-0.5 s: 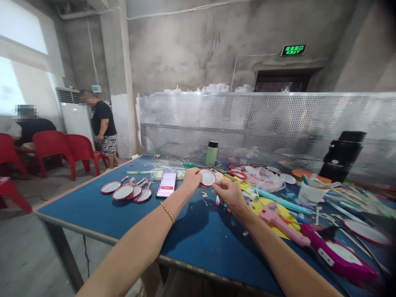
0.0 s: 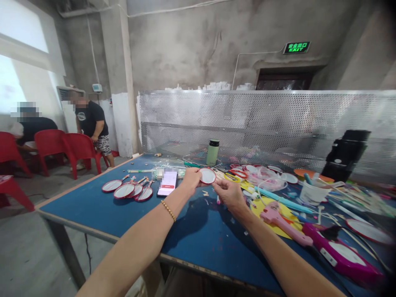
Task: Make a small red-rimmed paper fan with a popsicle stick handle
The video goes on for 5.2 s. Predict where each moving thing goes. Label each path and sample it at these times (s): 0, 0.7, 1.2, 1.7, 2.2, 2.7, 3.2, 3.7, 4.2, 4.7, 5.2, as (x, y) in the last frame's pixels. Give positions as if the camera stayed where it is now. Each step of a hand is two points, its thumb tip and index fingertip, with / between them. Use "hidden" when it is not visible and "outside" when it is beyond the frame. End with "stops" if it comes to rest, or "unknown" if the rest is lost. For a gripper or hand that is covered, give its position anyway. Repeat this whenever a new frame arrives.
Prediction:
red-rimmed white paper fan disc: (207, 176) (208, 177) (208, 177) (208, 177) (208, 177) (208, 177) (208, 176) (212, 188) stops
left hand: (205, 179)/(209, 172) (206, 179)/(209, 173) (206, 179)/(209, 174) (205, 178)/(209, 174) (205, 178)/(209, 174) (206, 178)/(209, 173) (204, 177)/(209, 173) (208, 183)/(214, 183) stops
right hand: (212, 183)/(213, 188) (211, 185)/(212, 188) (212, 185)/(212, 187) (212, 185)/(212, 187) (212, 185)/(212, 187) (212, 185)/(212, 187) (223, 177)/(222, 179) (241, 183)/(238, 186) (237, 188)/(241, 186) unknown

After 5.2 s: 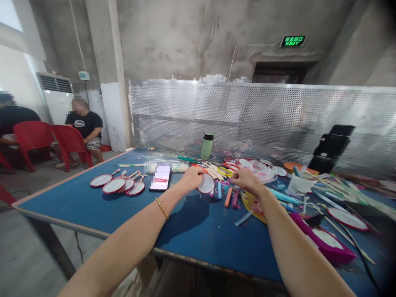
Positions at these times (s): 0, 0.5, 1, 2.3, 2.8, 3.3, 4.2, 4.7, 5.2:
red-rimmed white paper fan disc: (206, 183) (206, 184) (208, 183) (210, 188) (210, 189) (210, 190) (214, 190) (211, 187) (211, 191)
left hand: (201, 176)/(207, 179) (202, 177)/(206, 181) (206, 181)/(209, 180) (208, 184)/(214, 181) (210, 185)/(214, 182) (209, 185)/(214, 184) (215, 185)/(220, 181) (212, 183)/(217, 180) (213, 187)/(217, 185)
right hand: (233, 180)/(232, 182) (231, 180)/(232, 181) (219, 171)/(218, 172) (224, 170)/(222, 173) (217, 173)/(213, 174) (215, 179)/(215, 180) (217, 175)/(219, 176) (217, 177)/(220, 177) (214, 177)/(217, 179)

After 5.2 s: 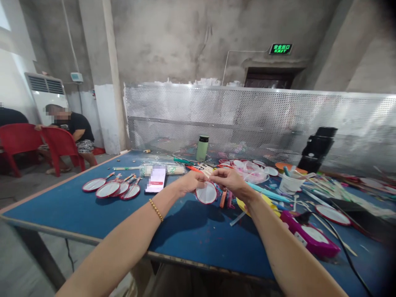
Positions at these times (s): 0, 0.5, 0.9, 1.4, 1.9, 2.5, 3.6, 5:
left hand: (208, 188)/(211, 186) (210, 188)/(214, 180) (206, 183)/(210, 169) (204, 185)/(209, 173) (203, 184)/(207, 173) (203, 185)/(207, 173) (204, 185)/(209, 173) (206, 187)/(211, 175)
right hand: (208, 178)/(211, 180) (210, 172)/(210, 178) (221, 188)/(223, 192) (216, 187)/(219, 187) (219, 178)/(219, 180) (229, 179)/(231, 184) (295, 269)/(293, 264) unknown

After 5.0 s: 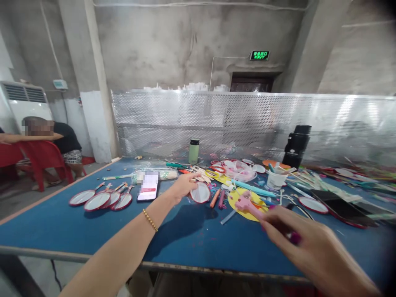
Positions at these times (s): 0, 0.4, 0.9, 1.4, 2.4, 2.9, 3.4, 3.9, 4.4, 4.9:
red-rimmed white paper fan disc: (199, 192) (200, 193) (204, 196) (202, 194) (203, 194) (200, 191) (195, 184) (191, 182) (190, 178) (189, 178)
left hand: (198, 189)/(202, 177) (197, 190)/(203, 176) (201, 190)/(205, 184) (201, 188)/(205, 181) (203, 188)/(203, 184) (200, 187)/(201, 181) (196, 181)/(196, 176) (189, 179)/(189, 174) (188, 176)/(187, 171) (186, 176)/(185, 171)

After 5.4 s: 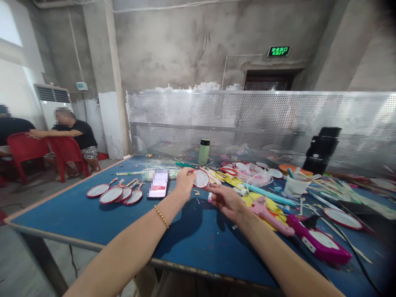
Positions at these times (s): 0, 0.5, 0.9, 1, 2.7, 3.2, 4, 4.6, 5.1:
red-rimmed white paper fan disc: (200, 179) (199, 179) (207, 187) (208, 189) (213, 191) (211, 189) (204, 180) stops
left hand: (197, 177)/(196, 172) (197, 176)/(197, 173) (203, 182)/(207, 181) (204, 183)/(209, 182) (208, 185)/(214, 183) (205, 184)/(214, 182) (200, 177)/(207, 174) unknown
right hand: (207, 188)/(209, 184) (215, 183)/(217, 182) (211, 183)/(210, 184) (211, 184)/(210, 186) (217, 181)/(220, 189) (214, 182)/(214, 187) (212, 183)/(210, 188) (209, 187)/(206, 188) (209, 187)/(207, 189)

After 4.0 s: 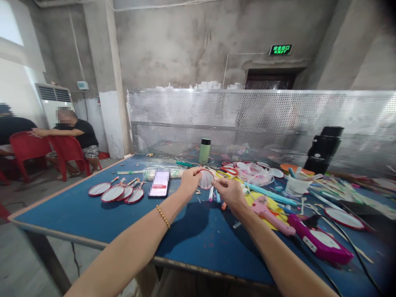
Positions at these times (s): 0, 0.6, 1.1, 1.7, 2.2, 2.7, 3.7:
red-rimmed white paper fan disc: (205, 179) (205, 179) (205, 178) (204, 177) (206, 178) (206, 178) (212, 187)

